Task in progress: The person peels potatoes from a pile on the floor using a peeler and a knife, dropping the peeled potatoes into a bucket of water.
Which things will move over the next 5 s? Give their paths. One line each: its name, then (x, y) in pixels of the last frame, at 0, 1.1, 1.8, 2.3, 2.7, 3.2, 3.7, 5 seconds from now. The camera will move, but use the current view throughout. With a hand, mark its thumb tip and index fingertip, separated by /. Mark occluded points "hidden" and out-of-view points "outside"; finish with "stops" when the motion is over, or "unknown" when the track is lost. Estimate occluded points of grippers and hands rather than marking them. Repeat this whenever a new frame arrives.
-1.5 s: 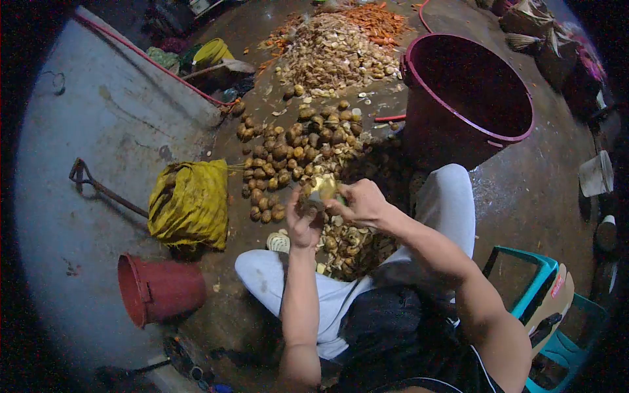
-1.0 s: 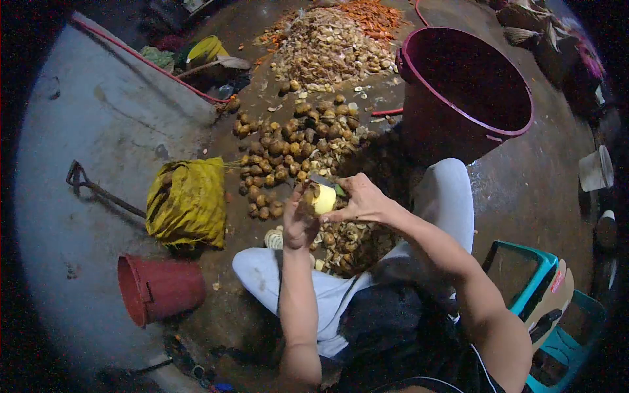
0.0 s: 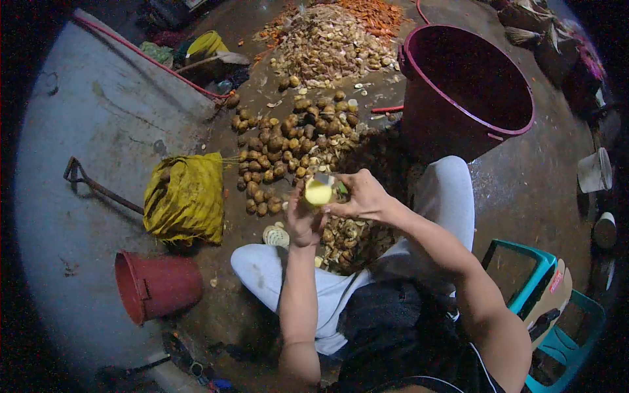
knife with green-yellow handle: (334, 183) (333, 178) (330, 183) (332, 183) (330, 182) (332, 186) (331, 179) (321, 198)

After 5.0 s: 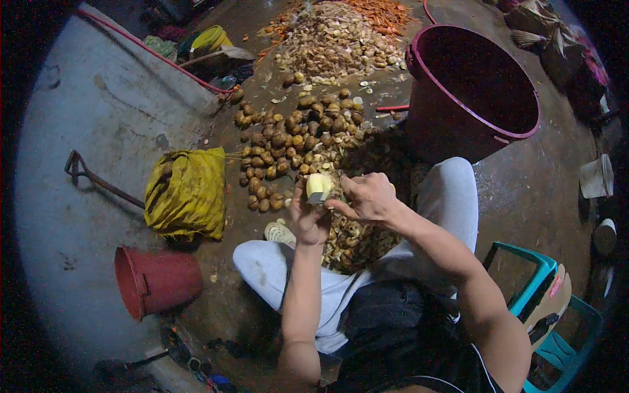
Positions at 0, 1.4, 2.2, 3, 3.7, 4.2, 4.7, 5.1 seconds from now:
knife with green-yellow handle: (327, 196) (338, 178) (340, 186) (338, 195) (340, 178) (338, 190) (342, 179) (341, 185)
left hand: (322, 209)/(306, 177) (320, 211)/(310, 177) (314, 207)/(306, 180) (324, 204)/(305, 189) (304, 191)/(324, 184) (303, 192)/(319, 180) (310, 197)/(308, 180) (315, 202)/(316, 183)
right hand: (328, 209)/(350, 190) (330, 213)/(354, 191) (331, 195)/(347, 191) (329, 206)/(352, 194) (329, 213)/(350, 184) (328, 209)/(355, 194) (330, 201)/(351, 185) (329, 208)/(355, 191)

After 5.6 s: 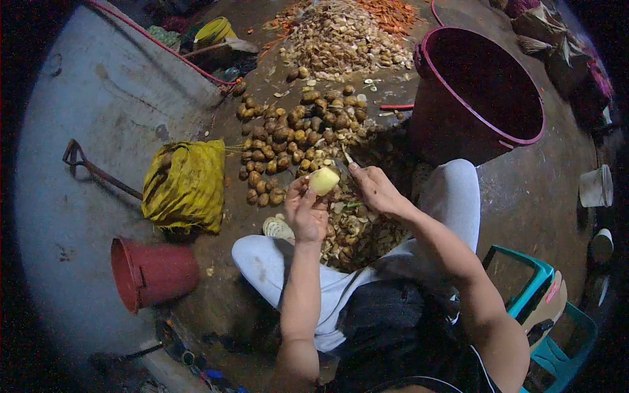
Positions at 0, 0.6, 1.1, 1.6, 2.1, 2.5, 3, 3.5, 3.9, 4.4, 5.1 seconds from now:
small potato: (323, 181) (333, 185) (342, 188) (469, 66) hidden hidden hidden hidden hidden hidden hidden
knife with green-yellow handle: (351, 162) (360, 171) (357, 179) (445, 114) (368, 164) (357, 201) (347, 190) (348, 179) (349, 173) (329, 138) (340, 179)
large oval potato: hidden hidden hidden hidden hidden hidden hidden (276, 194) (278, 197) (310, 134) (320, 175)
left hand: (313, 190)/(308, 177) (327, 195)/(318, 179) (328, 189)/(325, 177) (320, 184)/(321, 174) (309, 184)/(308, 175) (274, 195)/(273, 188) (261, 174)/(261, 173) (284, 198)/(278, 196) (282, 196)/(271, 193) (318, 143)/(307, 129) (335, 191)/(315, 164)
right hand: (350, 165)/(367, 191) (344, 185)/(347, 184) (345, 190)/(347, 188) (456, 72)/(446, 77) (366, 175)/(362, 165) (358, 214)/(357, 206) (349, 198)/(352, 199) (355, 191)/(349, 183) (354, 185)/(346, 179) (350, 141)/(338, 127) (362, 169)/(347, 155)

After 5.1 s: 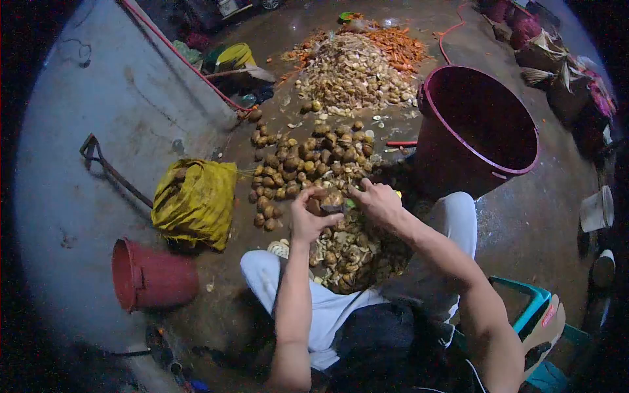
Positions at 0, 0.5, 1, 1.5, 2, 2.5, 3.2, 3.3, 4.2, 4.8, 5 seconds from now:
knife with green-yellow handle: (344, 205) (340, 202) (345, 191) (344, 194) (354, 188) (335, 202) (360, 180) (370, 171) (367, 158) (372, 157) (382, 149)
large oval potato: (326, 200) (321, 198) (309, 199) (320, 197) (309, 194) (314, 201) (312, 202) (314, 202) (328, 207) (325, 204) (322, 208)
Y-shaped peeler: hidden hidden hidden hidden hidden hidden hidden hidden (341, 188) (344, 185) (353, 176)
left hand: (339, 215)/(323, 190) (332, 212)/(318, 191) (309, 208)/(304, 186) (324, 208)/(314, 187) (297, 202)/(306, 184) (317, 209)/(310, 194) (313, 211)/(305, 192) (315, 212)/(307, 190) (322, 222)/(320, 195) (323, 222)/(316, 194) (321, 224)/(312, 195)
right hand: (365, 197)/(351, 185) (359, 201)/(345, 189) (357, 197)/(342, 184) (354, 200)/(342, 190) (368, 198)/(364, 191) (354, 204)/(341, 188) (364, 187)/(356, 176) (363, 185)/(360, 172) (347, 184)/(354, 166) (350, 182)/(357, 164) (357, 175)/(365, 161)

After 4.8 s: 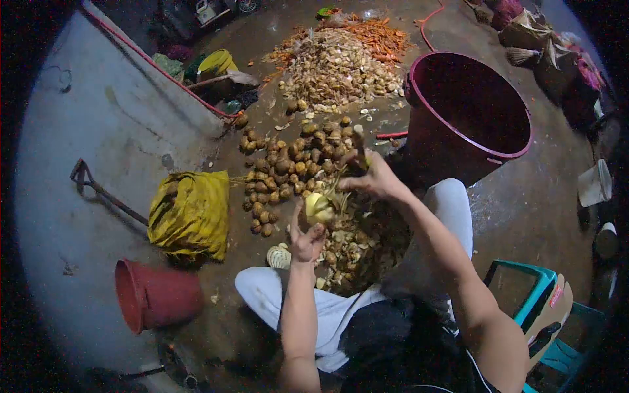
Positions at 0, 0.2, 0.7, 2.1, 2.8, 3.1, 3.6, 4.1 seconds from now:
knife with green-yellow handle: (362, 155) (371, 146) (360, 162) (362, 160) (360, 156) (362, 159) (370, 150) (367, 154)
Y-shaped peeler: (336, 187) (345, 176) (335, 189) (335, 190) (338, 190) (333, 194) (343, 184) (338, 188)

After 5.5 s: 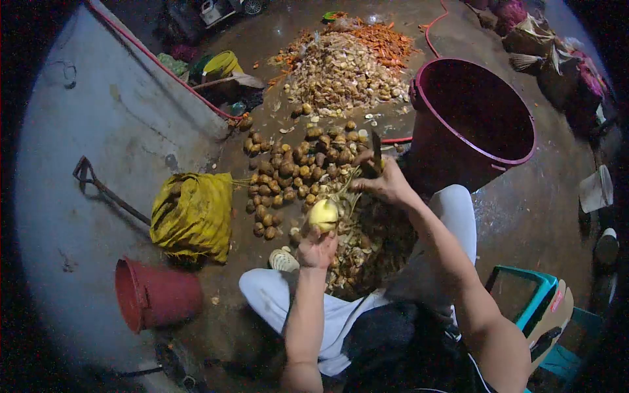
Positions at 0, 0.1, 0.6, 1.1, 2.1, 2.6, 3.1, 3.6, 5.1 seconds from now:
knife with green-yellow handle: (377, 155) (369, 168) (379, 152) (375, 159) (382, 151) (368, 167) (382, 150) (367, 171) (388, 147)
large oval potato: (323, 216) (327, 215) (322, 217) (325, 217) (320, 220) (323, 218) (319, 218) (323, 217) (314, 208)
Y-shaped peeler: (347, 189) (340, 194) (350, 184) (347, 191) (350, 183) (339, 195) (349, 182) (335, 198) (355, 181)
right hand: (353, 183)/(359, 163) (350, 194)/(355, 173) (354, 180)/(361, 162) (352, 187)/(359, 167) (355, 178)/(363, 160) (348, 200)/(350, 172) (355, 177)/(361, 160) (344, 200)/(346, 173) (358, 174)/(365, 154)

